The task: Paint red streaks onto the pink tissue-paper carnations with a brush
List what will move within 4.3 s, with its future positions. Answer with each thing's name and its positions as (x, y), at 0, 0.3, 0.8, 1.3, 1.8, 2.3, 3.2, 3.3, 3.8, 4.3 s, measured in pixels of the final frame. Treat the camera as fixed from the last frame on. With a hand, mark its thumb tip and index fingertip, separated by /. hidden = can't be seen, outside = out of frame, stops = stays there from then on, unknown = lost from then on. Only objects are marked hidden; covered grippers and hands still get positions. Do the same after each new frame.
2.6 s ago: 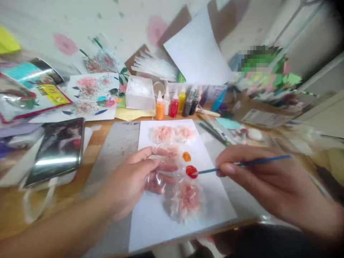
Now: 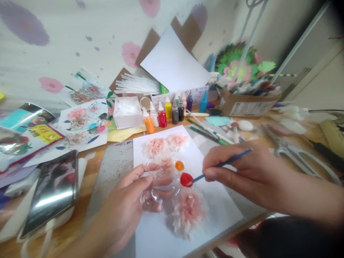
blue paintbrush: (220, 166) (218, 164) (219, 164) (221, 167) (220, 163) (219, 158) (221, 161) (222, 163) (220, 160) (221, 165)

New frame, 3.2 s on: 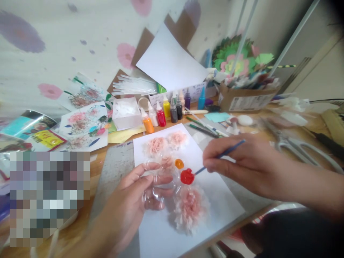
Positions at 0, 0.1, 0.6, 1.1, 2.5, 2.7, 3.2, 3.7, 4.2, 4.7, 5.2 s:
blue paintbrush: (218, 157) (219, 159) (218, 156) (219, 161) (220, 163) (222, 158) (222, 157) (218, 163) (220, 163) (221, 162) (227, 164)
right hand: (204, 163)/(207, 176) (204, 163)/(205, 176) (203, 162)/(205, 174) (201, 167)/(205, 179) (204, 168)/(207, 179) (204, 165)/(206, 176) (207, 161)/(207, 171) (203, 166)/(203, 178) (203, 166)/(207, 176) (199, 169)/(206, 181) (205, 170)/(218, 191)

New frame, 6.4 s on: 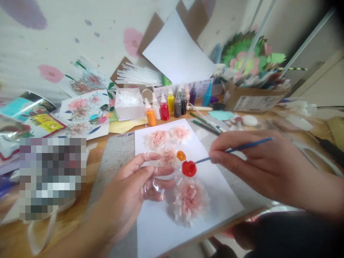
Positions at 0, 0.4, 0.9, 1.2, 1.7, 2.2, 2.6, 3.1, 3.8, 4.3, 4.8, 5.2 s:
blue paintbrush: (231, 150) (229, 154) (230, 156) (232, 158) (232, 151) (229, 157) (234, 157) (235, 152) (238, 154) (235, 151) (233, 156) (231, 158)
right hand: (213, 153)/(214, 164) (211, 156)/(214, 168) (211, 156)/(210, 165) (213, 161)/(212, 173) (212, 156)/(213, 170) (211, 158)/(213, 168) (213, 161)/(213, 173) (211, 155)/(208, 167) (214, 156)/(216, 169) (214, 155)/(213, 165) (214, 159)/(214, 168) (210, 159)/(209, 167)

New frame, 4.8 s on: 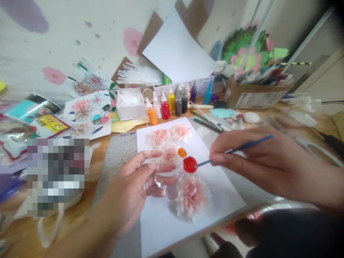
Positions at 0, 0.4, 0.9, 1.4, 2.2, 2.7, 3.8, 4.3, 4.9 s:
blue paintbrush: (233, 151) (231, 153) (233, 148) (235, 151) (242, 153) (237, 148) (229, 151) (225, 152) (239, 150)
right hand: (214, 155)/(214, 164) (210, 155)/(210, 163) (214, 154)/(212, 164) (213, 154)/(213, 166) (219, 158)/(221, 171) (217, 154)/(219, 167) unknown

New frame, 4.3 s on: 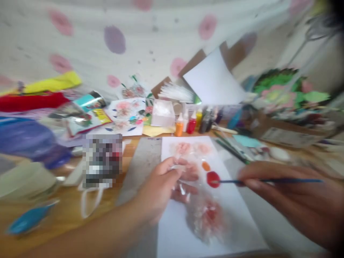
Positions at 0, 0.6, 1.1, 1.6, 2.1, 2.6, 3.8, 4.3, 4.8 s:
blue paintbrush: (266, 181) (282, 183) (287, 186) (294, 179) (284, 170) (284, 175) (281, 171) (273, 169) (279, 166)
clear plastic paint palette: (195, 180) (201, 179) (201, 179) (203, 179) (203, 179) (202, 179) (204, 181) stops
right hand: (249, 178)/(245, 178) (267, 182)/(263, 183) (273, 187)/(273, 190) (282, 179)/(277, 177) (279, 169)/(275, 171) (279, 174)/(277, 171) (280, 171)/(276, 167) (278, 164)/(272, 166) (280, 164)/(274, 163)

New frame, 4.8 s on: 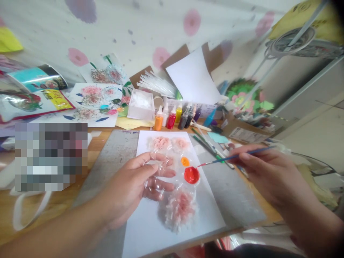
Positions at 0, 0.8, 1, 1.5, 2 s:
blue paintbrush: (235, 157) outside outside outside outside
clear plastic paint palette: (171, 174) (183, 176) (199, 182) (232, 180) (225, 175)
left hand: (164, 165)/(164, 160) (164, 153)/(161, 153) (177, 146)/(174, 147) (215, 158)/(209, 157) unknown
right hand: (235, 155)/(232, 155) outside outside outside outside

